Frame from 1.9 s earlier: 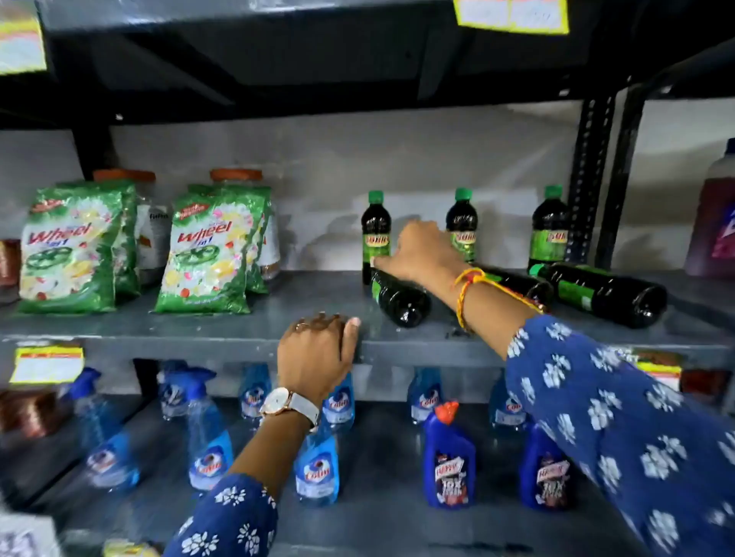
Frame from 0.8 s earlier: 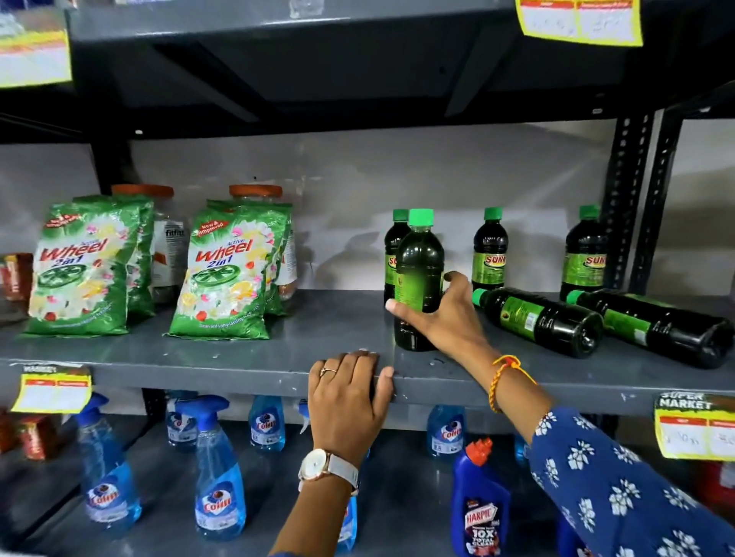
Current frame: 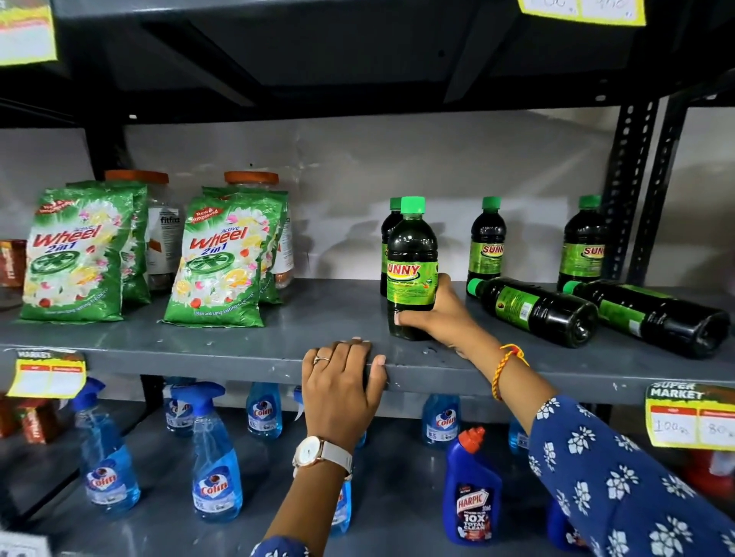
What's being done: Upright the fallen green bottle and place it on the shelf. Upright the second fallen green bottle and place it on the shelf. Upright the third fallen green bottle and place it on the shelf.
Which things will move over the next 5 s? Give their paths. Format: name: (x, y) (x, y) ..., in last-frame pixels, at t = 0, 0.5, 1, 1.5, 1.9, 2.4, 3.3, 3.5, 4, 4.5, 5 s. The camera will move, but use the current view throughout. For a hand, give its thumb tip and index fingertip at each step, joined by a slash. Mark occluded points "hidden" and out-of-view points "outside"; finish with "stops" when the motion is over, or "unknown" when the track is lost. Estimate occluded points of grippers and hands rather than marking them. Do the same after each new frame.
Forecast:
dark green Sunny bottle: (532, 310) (532, 310) (532, 310) (532, 310) (522, 304) (541, 271) (525, 269) (524, 270) (541, 278) (557, 284) (559, 284)
left hand: (375, 355)/(365, 356) (374, 355)/(365, 358) (375, 355)/(362, 361) (377, 359)/(354, 341) (511, 358)/(488, 361) (506, 356)/(487, 359) (505, 358)/(489, 360) (505, 357)/(487, 360) (504, 357)/(488, 362) (512, 357)/(495, 342) (627, 384)/(615, 374)
right hand: (394, 317)/(418, 282) (393, 317)/(416, 280) (394, 336)/(405, 312) (398, 328)/(413, 303) (506, 311)/(531, 288) (523, 278)/(536, 269) (511, 317)/(515, 294) (502, 321)/(514, 296) (518, 334)/(517, 314) (552, 312)/(549, 295) (642, 302)/(662, 307)

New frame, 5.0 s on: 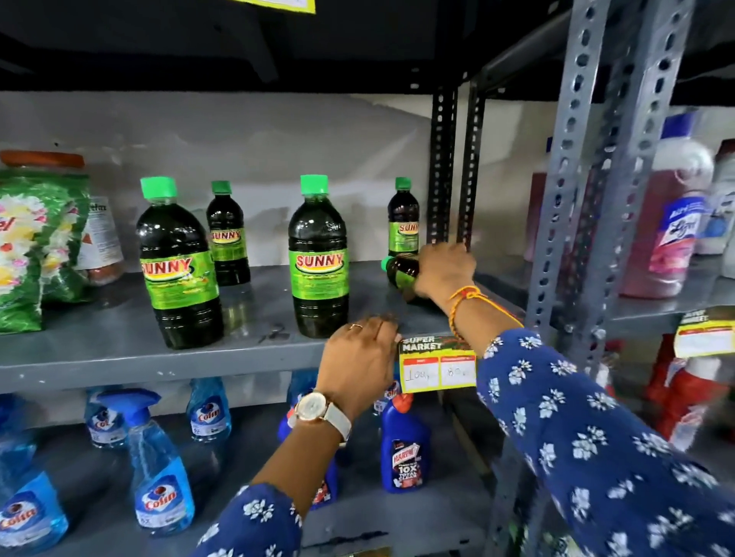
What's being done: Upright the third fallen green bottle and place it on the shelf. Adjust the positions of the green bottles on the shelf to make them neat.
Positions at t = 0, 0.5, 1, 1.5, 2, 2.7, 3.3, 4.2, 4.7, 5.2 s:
dark green Sunny bottle: (419, 278) (426, 244) (429, 245) (420, 245) (421, 245) (439, 252) stops
left hand: (390, 344)/(387, 336) (394, 341)/(389, 337) (393, 340)/(390, 339) (396, 342)/(390, 338) (390, 350)/(387, 339) (396, 341)/(389, 338) (219, 284)/(142, 268) (224, 308)/(165, 318) (306, 297)/(232, 260) (354, 315)/(292, 302)
right hand: (419, 271)/(428, 274) (414, 262)/(425, 251) (411, 278)/(436, 250) (412, 280)/(430, 255) (405, 289)/(425, 256) (423, 302)/(438, 267) (352, 293)/(401, 240) (295, 331)/(338, 291) (399, 272)/(457, 236) (418, 316)/(436, 280)

